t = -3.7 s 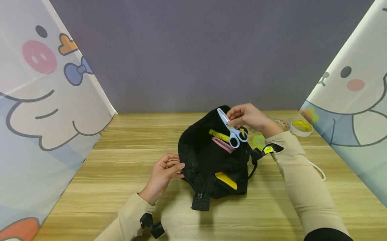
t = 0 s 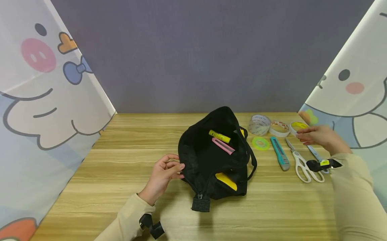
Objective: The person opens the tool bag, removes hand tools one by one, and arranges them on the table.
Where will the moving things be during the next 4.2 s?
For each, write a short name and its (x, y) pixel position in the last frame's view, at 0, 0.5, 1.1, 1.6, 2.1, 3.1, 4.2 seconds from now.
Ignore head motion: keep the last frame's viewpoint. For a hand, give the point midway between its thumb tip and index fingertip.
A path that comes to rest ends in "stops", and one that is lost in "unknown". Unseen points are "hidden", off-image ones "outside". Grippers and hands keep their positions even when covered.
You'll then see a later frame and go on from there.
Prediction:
pink utility knife: (223, 146) (223, 146) (223, 146) (223, 146) (223, 146) (215, 154) (217, 132)

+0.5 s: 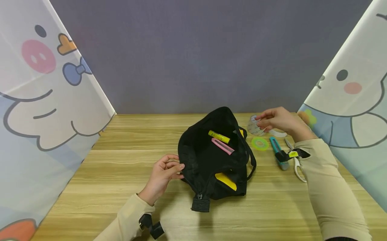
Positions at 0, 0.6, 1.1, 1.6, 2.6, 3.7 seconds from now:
pink utility knife: (223, 147) (223, 147) (223, 147) (223, 147) (215, 155) (217, 133)
right hand: (259, 121) (207, 133) (213, 142) (221, 145) (215, 154) (215, 128)

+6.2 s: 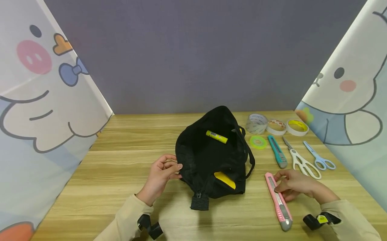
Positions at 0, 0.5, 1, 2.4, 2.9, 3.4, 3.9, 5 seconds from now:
yellow glue stick: (217, 137) (217, 137) (217, 137) (217, 137) (215, 139) (213, 148) (211, 147) (218, 133)
right hand: (279, 191) (278, 191) (273, 175) (207, 134) (211, 137) (211, 150) (208, 149) (221, 127)

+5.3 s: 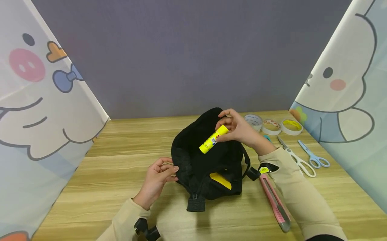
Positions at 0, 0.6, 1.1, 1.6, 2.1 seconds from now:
yellow glue stick: (214, 139) (229, 142) (252, 150) (275, 164) (293, 181)
right hand: (220, 129) (231, 133) (257, 143) (282, 161) (303, 179)

